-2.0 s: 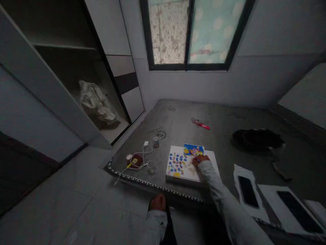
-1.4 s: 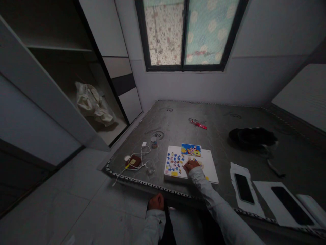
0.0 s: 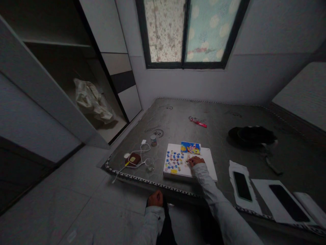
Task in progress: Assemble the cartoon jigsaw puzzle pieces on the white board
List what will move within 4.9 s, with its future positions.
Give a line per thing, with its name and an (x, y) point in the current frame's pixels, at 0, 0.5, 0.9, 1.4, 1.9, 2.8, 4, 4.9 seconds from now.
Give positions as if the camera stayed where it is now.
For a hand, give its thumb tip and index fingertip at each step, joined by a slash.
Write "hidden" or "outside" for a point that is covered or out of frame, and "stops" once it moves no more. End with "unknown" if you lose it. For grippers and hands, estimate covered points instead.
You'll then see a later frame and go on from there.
right hand: (186, 164)/(189, 161) (185, 167)/(187, 164) (186, 168)/(188, 166) (184, 173)/(185, 170) (186, 163)/(189, 160) (188, 163)/(190, 160) (188, 159)/(190, 156) (188, 160)/(190, 157)

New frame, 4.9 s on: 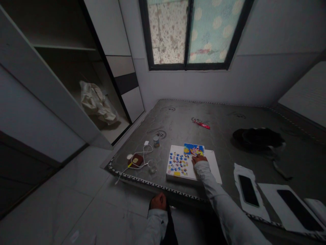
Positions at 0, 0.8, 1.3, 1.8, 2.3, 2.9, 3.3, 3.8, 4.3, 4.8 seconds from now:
right hand: (191, 162)/(193, 159) (190, 160)/(192, 158) (189, 161)/(190, 157) (188, 161)/(190, 157) (189, 163)/(190, 159) (187, 163)/(188, 159) (191, 166)/(192, 162) (196, 168)/(199, 165) (190, 165)/(193, 162) (190, 169)/(191, 165)

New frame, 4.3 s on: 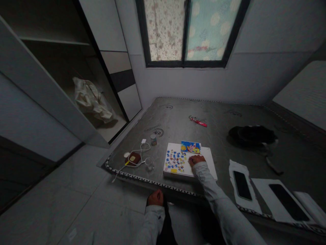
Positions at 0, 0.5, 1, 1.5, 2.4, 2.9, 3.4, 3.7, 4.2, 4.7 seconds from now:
right hand: (187, 162)/(189, 159) (187, 166)/(188, 162) (191, 165)/(193, 162) (189, 165)/(191, 163) (190, 173)/(192, 170) (189, 173)/(191, 171) (190, 171)/(194, 169) (194, 172)/(197, 170) (191, 169)/(194, 168) (191, 168)/(193, 163)

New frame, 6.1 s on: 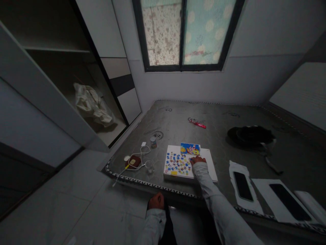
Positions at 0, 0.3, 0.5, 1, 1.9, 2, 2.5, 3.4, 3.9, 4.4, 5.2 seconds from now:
right hand: (189, 162)/(192, 159) (190, 162)/(193, 160) (190, 163)/(193, 160) (190, 162)/(193, 160) (189, 161)/(192, 159) (190, 163)/(192, 161) (189, 162)/(192, 160) (197, 163)/(199, 161) (196, 161)/(198, 160) (193, 158)/(195, 156) (190, 166)/(192, 163)

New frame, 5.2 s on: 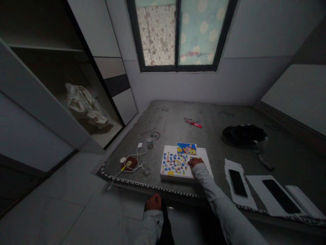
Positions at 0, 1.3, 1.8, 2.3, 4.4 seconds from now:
right hand: (187, 166)/(189, 163) (189, 170)/(190, 166) (191, 166)/(193, 161) (192, 164)/(194, 159) (205, 158)/(207, 161)

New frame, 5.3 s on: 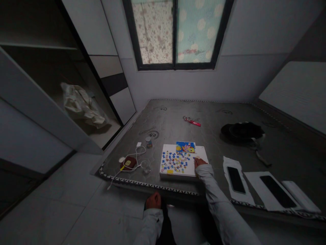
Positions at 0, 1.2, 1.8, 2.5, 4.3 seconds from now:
small blue jigsaw puzzle piece: (195, 159) (193, 159) (189, 163) stops
right hand: (191, 164)/(194, 160) (190, 161)/(193, 158) (191, 165)/(193, 161) (192, 157)/(195, 156) unknown

